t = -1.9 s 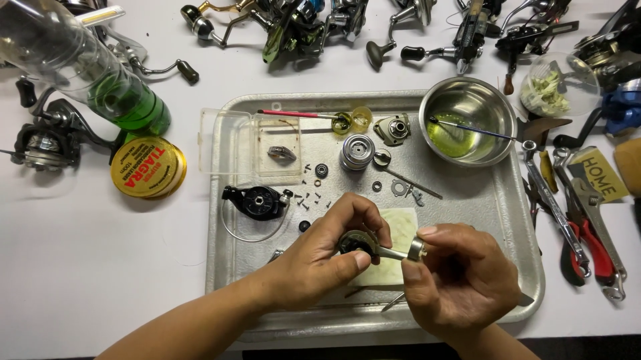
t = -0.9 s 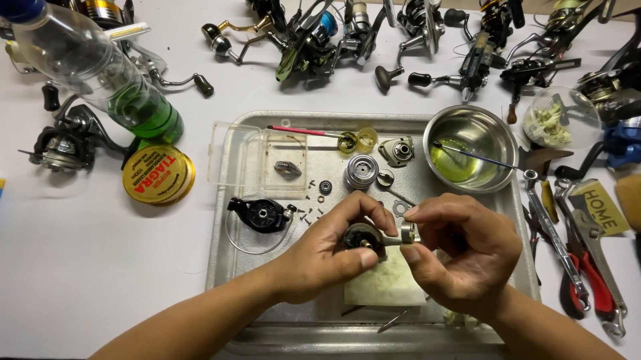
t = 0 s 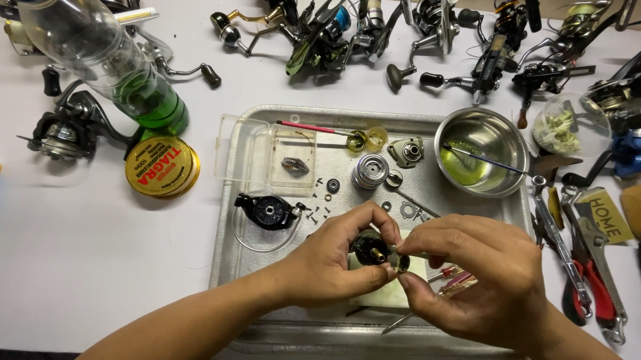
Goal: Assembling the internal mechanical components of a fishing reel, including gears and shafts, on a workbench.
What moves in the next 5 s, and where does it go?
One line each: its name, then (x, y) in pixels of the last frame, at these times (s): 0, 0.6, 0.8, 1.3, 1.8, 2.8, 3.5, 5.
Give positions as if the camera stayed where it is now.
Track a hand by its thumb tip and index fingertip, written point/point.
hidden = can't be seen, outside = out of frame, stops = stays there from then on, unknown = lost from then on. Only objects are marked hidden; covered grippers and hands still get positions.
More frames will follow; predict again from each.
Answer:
black reel body with silver foot: (369, 247) (370, 251) (368, 258) (370, 259) (371, 261) (374, 255) (376, 259) (377, 267)
silver clutch bearing ring: (400, 261) (402, 263) (414, 252) (418, 245) (423, 244) (396, 271) (393, 279) (388, 277)
brass pinion gear shaft: (378, 255) (377, 260) (375, 267) (377, 270) (377, 273) (385, 262) (386, 269) (391, 281)
left hand: (396, 268)/(392, 244) (395, 273)/(392, 249) (393, 281)/(392, 253) (393, 285)/(406, 231) (394, 285)/(413, 238) (395, 271)/(403, 254) (389, 279)/(402, 260) (394, 290)/(400, 269)
right hand: (396, 269)/(403, 248) (402, 267)/(406, 249) (416, 253)/(423, 244) (422, 247)/(428, 239) (424, 246)/(431, 238) (397, 269)/(405, 259) (392, 277)/(400, 263) (395, 285)/(398, 266)

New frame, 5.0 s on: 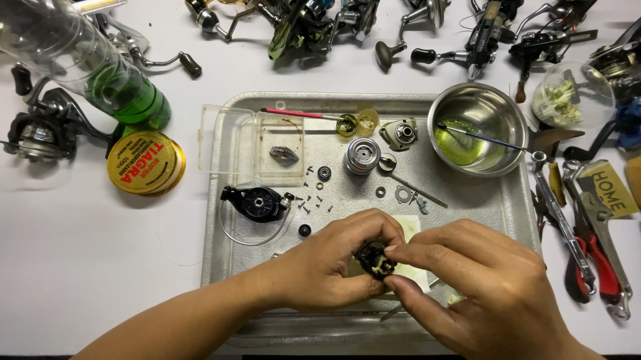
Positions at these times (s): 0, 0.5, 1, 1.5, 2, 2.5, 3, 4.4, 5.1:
black reel body with silver foot: (371, 256) (372, 257) (377, 260) (385, 267) (391, 261) (376, 274) (383, 274) (377, 257) (377, 260)
silver clutch bearing ring: (382, 266) (384, 266) (389, 270) (396, 274) (399, 270) (383, 282) (390, 282) (394, 266) (395, 270)
brass pinion gear shaft: (386, 269) (389, 269) (392, 273) (398, 276) (403, 272) hidden hidden (397, 269) (400, 275)
left hand: (388, 278)/(394, 256) (385, 285)/(394, 249) (394, 290)/(398, 257) (391, 296)/(391, 251) (393, 281)/(413, 248) (375, 280)/(391, 260) (385, 274)/(391, 262) (386, 279)/(391, 244) (390, 285)/(391, 249)
right hand: (389, 274)/(391, 254) (390, 273)/(397, 258) (398, 281)/(405, 260) (401, 302)/(400, 253) (404, 287)/(406, 256) (390, 289)/(396, 268) (394, 291)/(399, 267) (409, 283)/(423, 270) (416, 270)/(419, 262)

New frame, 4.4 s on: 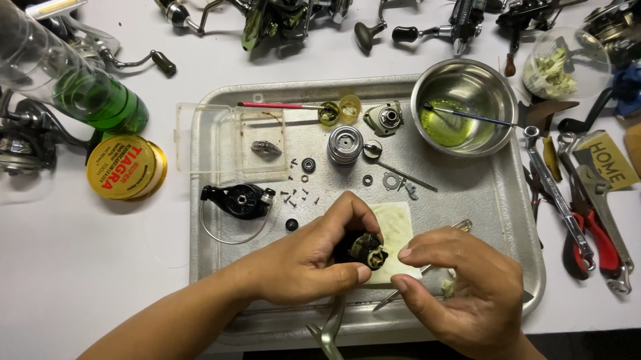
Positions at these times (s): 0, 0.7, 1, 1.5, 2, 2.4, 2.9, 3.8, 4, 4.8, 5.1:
black reel body with silver foot: (358, 249) (359, 252) (359, 260) (358, 259) (358, 260) (357, 260) (358, 262) (357, 263) stops
silver clutch bearing ring: (376, 257) (377, 261) (375, 271) (375, 271) (376, 272) (376, 272) (376, 272) (374, 276) stops
brass pinion gear shaft: (379, 260) (382, 267) (379, 275) (378, 275) (378, 276) (379, 275) (378, 277) (377, 280) (378, 280) (376, 285) (377, 285)
left hand: (367, 271)/(372, 235) (371, 277)/(373, 240) (366, 286)/(374, 250) (368, 285)/(375, 250) (366, 287)/(375, 254) (367, 286)/(376, 253) (365, 287)/(374, 254) (365, 289)/(377, 257) stops
right hand: (392, 274)/(406, 259) (396, 261)/(400, 252) (385, 266)/(386, 256) (385, 262)/(391, 259) (388, 266)/(390, 258) (390, 263)/(390, 260) (389, 266)/(393, 262) stops

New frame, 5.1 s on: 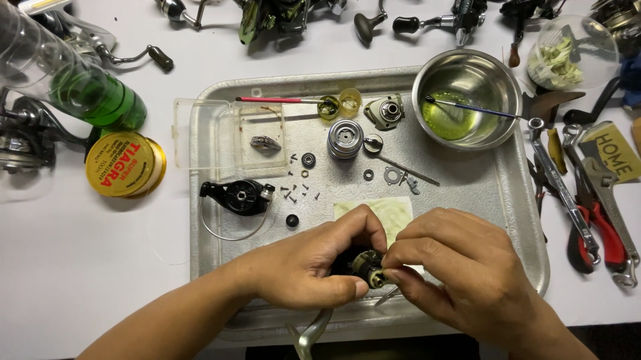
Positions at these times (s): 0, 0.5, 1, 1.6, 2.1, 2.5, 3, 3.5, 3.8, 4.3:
black reel body with silver foot: (358, 263) (355, 263) (353, 252) (354, 248) (360, 219) (354, 211) (351, 201) (359, 217) (354, 217) (353, 221)
silver clutch bearing ring: (375, 277) (373, 275) (368, 264) (364, 257) (374, 221) (365, 214) (359, 200) (366, 220) (362, 220) (361, 225)
brass pinion gear shaft: (378, 281) (375, 278) (369, 267) (367, 261) (377, 222) (367, 215) (361, 201) (370, 222) (366, 221) (362, 225)
left hand: (363, 288)/(377, 256) (363, 286)/(376, 254) (357, 274)/(370, 242) (357, 267)/(371, 239) (370, 239)/(373, 202) (368, 233)/(351, 194) (365, 224)/(362, 189) (374, 242)/(364, 211) (370, 246)/(351, 212) (370, 243)/(355, 215)
right hand: (387, 266)/(393, 262) (381, 263)/(387, 259) (377, 255)/(382, 251) (376, 249)/(379, 245) (387, 272)/(396, 240) (390, 269)/(393, 237) (404, 207)/(389, 197) (388, 232)/(403, 197) (402, 226)/(404, 206) (375, 233)/(374, 222)

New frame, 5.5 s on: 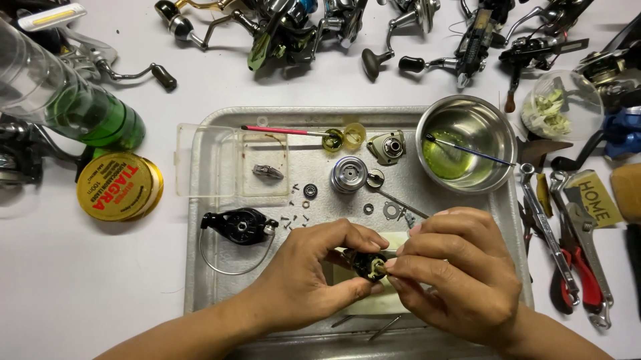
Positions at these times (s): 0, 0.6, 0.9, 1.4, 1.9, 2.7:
silver clutch bearing ring: (376, 268) (400, 268) (426, 260) (423, 263) (391, 284) (381, 285)
brass pinion gear shaft: (382, 269) (411, 272) (438, 265) (436, 268) (400, 291) (390, 291)
left hand: (380, 287)/(373, 253) (377, 290)/(370, 254) (377, 287)/(363, 250) (379, 297)/(364, 261) (372, 291)/(363, 264) (367, 289)/(377, 258)
right hand: (392, 269)/(392, 264) (425, 277)/(428, 265) (456, 273)/(461, 256) (452, 274)/(456, 259) (408, 293)/(411, 286) (396, 296)/(399, 288)

